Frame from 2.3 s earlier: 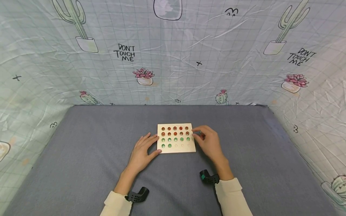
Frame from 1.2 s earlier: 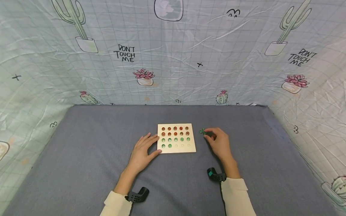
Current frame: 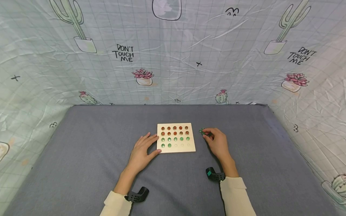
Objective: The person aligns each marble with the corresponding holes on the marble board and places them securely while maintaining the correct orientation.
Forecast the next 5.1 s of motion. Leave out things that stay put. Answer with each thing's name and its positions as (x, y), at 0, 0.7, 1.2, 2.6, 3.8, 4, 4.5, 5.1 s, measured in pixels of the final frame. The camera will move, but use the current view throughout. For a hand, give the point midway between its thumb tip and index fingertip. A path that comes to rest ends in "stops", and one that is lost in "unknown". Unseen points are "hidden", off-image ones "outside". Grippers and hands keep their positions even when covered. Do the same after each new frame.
green glass marble: (203, 133) (203, 134) (202, 133) (184, 136) (175, 143) stops
right hand: (202, 134) (201, 135) (201, 132) (183, 137) (173, 145) (173, 145) (174, 144) (176, 143)

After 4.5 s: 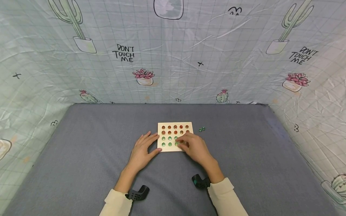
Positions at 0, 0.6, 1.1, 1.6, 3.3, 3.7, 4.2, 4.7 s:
right hand: (176, 144) (177, 144) (178, 144) (178, 144) (196, 132) (199, 132) (198, 133) (197, 135)

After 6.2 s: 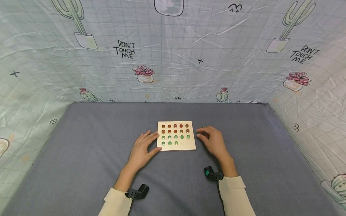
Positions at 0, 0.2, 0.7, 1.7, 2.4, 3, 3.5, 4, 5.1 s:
green glass marble: (198, 133) (195, 134) (187, 140) (182, 143) stops
right hand: (196, 134) (193, 135) (185, 141) (181, 143) (184, 141) (197, 131) (202, 128) stops

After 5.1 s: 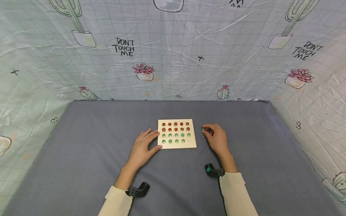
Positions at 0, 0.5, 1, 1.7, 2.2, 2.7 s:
green glass marble: (203, 129) (203, 129) (200, 127) (193, 133) (190, 137) (189, 140)
right hand: (202, 129) (201, 130) (198, 127) (192, 135) (188, 140) (188, 141)

